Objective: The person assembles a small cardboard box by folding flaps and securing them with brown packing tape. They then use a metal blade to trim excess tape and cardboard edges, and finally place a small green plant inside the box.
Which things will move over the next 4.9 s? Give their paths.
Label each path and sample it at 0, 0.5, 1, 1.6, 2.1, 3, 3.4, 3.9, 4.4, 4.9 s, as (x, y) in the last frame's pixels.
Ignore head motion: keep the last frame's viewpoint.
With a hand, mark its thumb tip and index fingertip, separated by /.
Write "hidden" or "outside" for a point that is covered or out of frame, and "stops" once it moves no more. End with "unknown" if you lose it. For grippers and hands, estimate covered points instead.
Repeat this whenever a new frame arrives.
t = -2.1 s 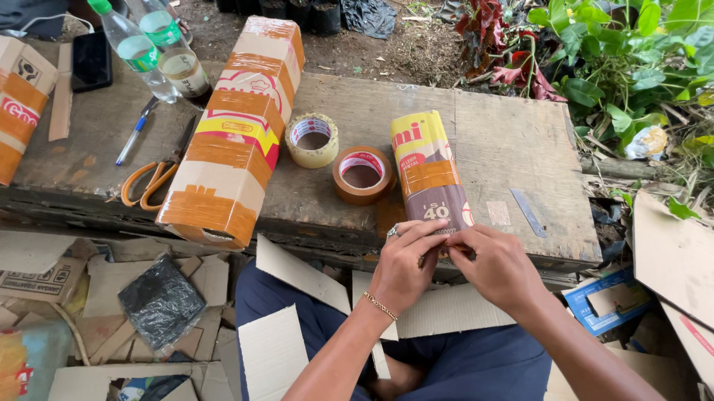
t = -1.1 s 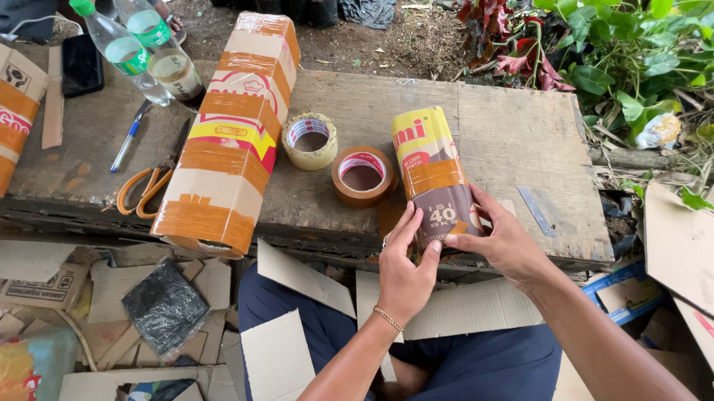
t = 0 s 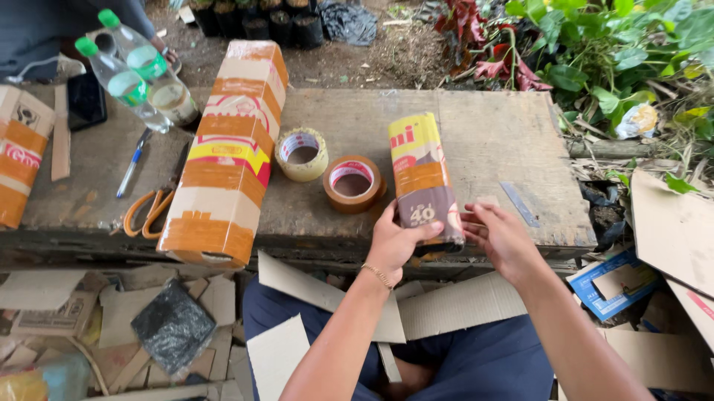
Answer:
small yellow and brown printed cardboard box: (424, 182) (471, 187) (446, 162) (445, 177) stops
left hand: (440, 226)/(417, 196) (424, 221)/(435, 213) (415, 224)/(413, 199) (397, 252)/(397, 231) (423, 259)/(424, 250) (427, 243)/(429, 246) (426, 246)/(426, 251) (425, 245)/(429, 248) (426, 247)/(432, 250) (428, 251)/(433, 258)
right hand: (479, 206)/(465, 209) (487, 216)/(465, 205) (429, 197)/(463, 162) (476, 237)/(474, 225) (437, 253)/(444, 243) (441, 251)/(443, 243) (443, 246)/(441, 244) (441, 251)/(439, 248) (444, 251)/(441, 251) (456, 253)/(446, 253)

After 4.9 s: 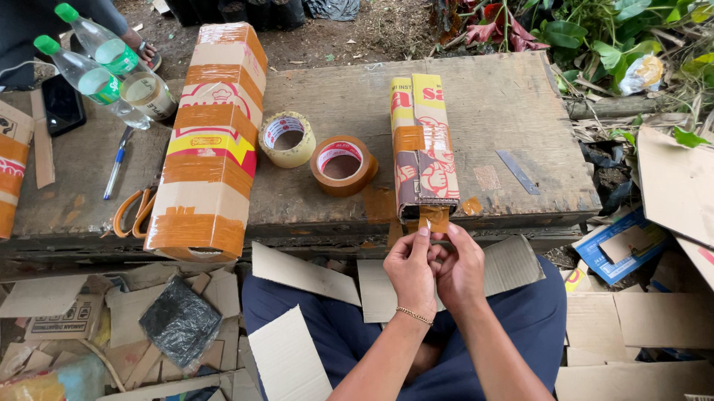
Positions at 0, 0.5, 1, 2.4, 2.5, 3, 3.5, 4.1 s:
small yellow and brown printed cardboard box: (424, 147) (424, 147) (424, 147) (424, 147) (424, 147) (435, 166) (438, 150) (436, 146)
left hand: (424, 229)/(430, 236) (421, 220)/(429, 229) (427, 224)/(430, 229) (407, 246)/(437, 243) (406, 244)/(440, 243) (426, 261)/(428, 198) (453, 246)/(444, 185) (464, 241)/(451, 179)
right hand: (454, 229)/(444, 230) (440, 225)/(437, 235) (441, 228)/(436, 235) (448, 253)/(433, 238) (454, 252)/(433, 240) (444, 223)/(439, 217) (467, 206)/(461, 211) (489, 222)/(486, 227)

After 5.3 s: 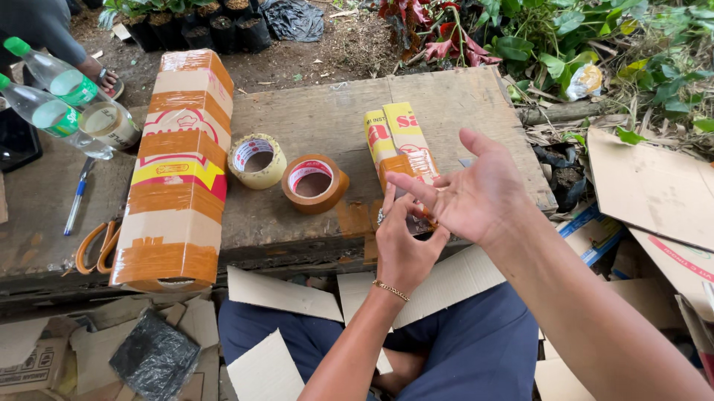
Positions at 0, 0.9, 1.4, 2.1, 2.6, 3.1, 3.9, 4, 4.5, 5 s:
small yellow and brown printed cardboard box: (404, 167) (414, 169) (414, 166) (415, 173) (415, 171) (417, 200) (356, 212) stops
brown packing tape roll: (314, 184) (314, 184) (314, 184) (314, 184) (333, 193) (296, 275) (391, 214) (401, 212) (416, 259) (418, 263)
left hand: (443, 228)/(422, 205) (433, 228)/(413, 188) (431, 219)/(421, 194) (366, 181)/(352, 156) (353, 205)/(348, 165) (275, 251)/(285, 221) (406, 212)/(387, 172) (417, 216)/(398, 174) (420, 233)/(411, 206) (408, 227)/(404, 217)
right hand: (466, 129)/(411, 178) (474, 213)/(481, 177) (426, 282)/(473, 213) (409, 240)/(436, 207) (412, 228)/(436, 201) (479, 235)/(466, 199) (432, 242)/(424, 196) (420, 262)/(423, 222) (422, 291)/(425, 264) (411, 305)/(420, 269)

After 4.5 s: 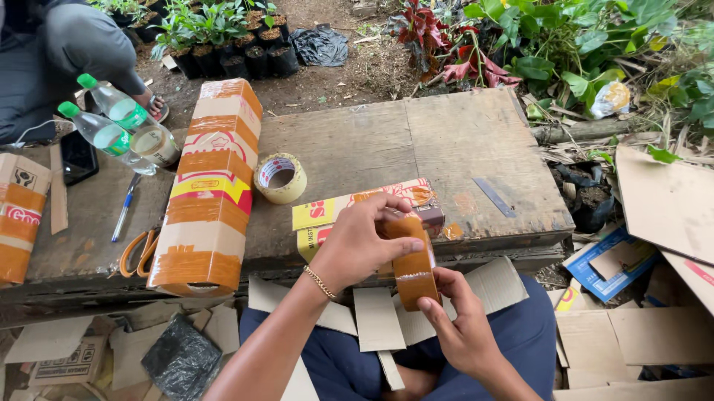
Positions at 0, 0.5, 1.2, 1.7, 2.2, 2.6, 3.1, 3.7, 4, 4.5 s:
brown packing tape roll: (413, 267) (416, 272) (431, 254) (438, 255) (432, 274) (425, 273) (444, 235) (444, 233) (443, 235) (442, 238)
left hand: (415, 242)/(407, 217) (406, 236)/(403, 227) (422, 189)/(418, 186) (423, 187)/(418, 184) (413, 181)/(412, 180) (411, 170)/(405, 176) (413, 168)/(407, 172) (413, 170)/(410, 177) (413, 175)/(409, 180) (413, 182)/(410, 187)
right hand: (422, 299)/(426, 274) (411, 313)/(421, 278) (434, 280)/(441, 255) (438, 289)/(449, 256) (446, 259)/(437, 259) (427, 279)/(445, 253) (430, 242)/(461, 213) stops

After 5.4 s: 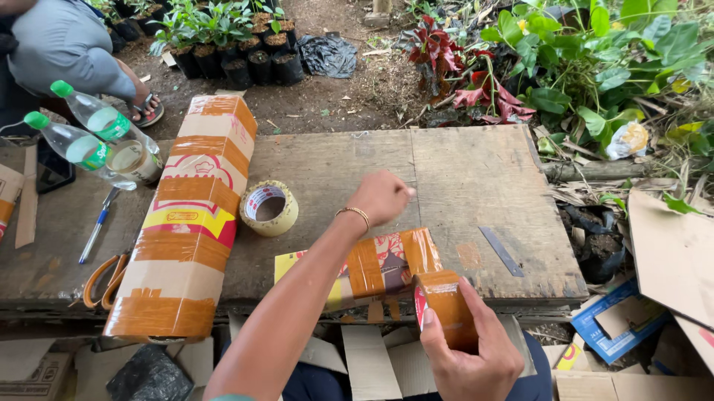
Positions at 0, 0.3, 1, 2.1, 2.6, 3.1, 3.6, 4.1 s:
brown packing tape roll: (446, 312) (448, 308) (447, 306) (437, 353) (434, 358) (441, 346) (428, 308) (430, 316)
left hand: (414, 196)/(396, 210) (448, 207)/(409, 247) (405, 305)/(399, 221) (404, 293)/(400, 220) (406, 293)/(401, 221) (402, 299)/(382, 262) (393, 262)/(394, 228) (390, 300)/(388, 217)
right hand: (433, 309)/(468, 279) (434, 308)/(470, 278) (439, 305)/(473, 275) (448, 327)/(427, 337) (444, 342)/(425, 347) (455, 322)/(431, 324) (433, 287)/(419, 275) (445, 294)/(425, 285)

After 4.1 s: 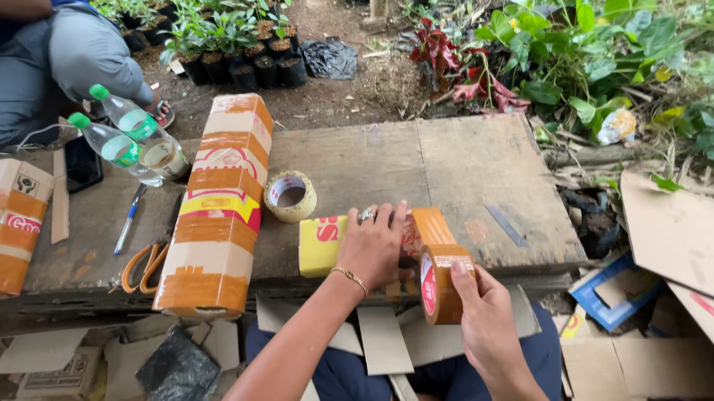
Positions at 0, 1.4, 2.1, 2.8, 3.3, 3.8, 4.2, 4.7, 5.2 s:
small yellow and brown printed cardboard box: (374, 242) (366, 246) (367, 239) (368, 251) (366, 235) (369, 231) (367, 246) (367, 233) (367, 226)
brown packing tape roll: (448, 284) (438, 257) (440, 308) (449, 282) (446, 271) (441, 295) (450, 286) (440, 243) (440, 290)
left hand: (408, 276)/(402, 199) (405, 273)/(393, 203) (405, 260)/(396, 197) (411, 258)/(395, 241) (407, 263)/(400, 195) (409, 258)/(400, 200) (411, 266)/(399, 225) (401, 271)/(401, 199) (403, 251)/(397, 186)
right hand: (461, 262)/(441, 258) (443, 255)/(433, 246) (451, 301)/(436, 302) (458, 268)/(443, 258) (458, 267)/(447, 255) (450, 290)/(440, 286) (460, 263)/(446, 259) (445, 240)/(437, 231) (453, 272)/(436, 271)

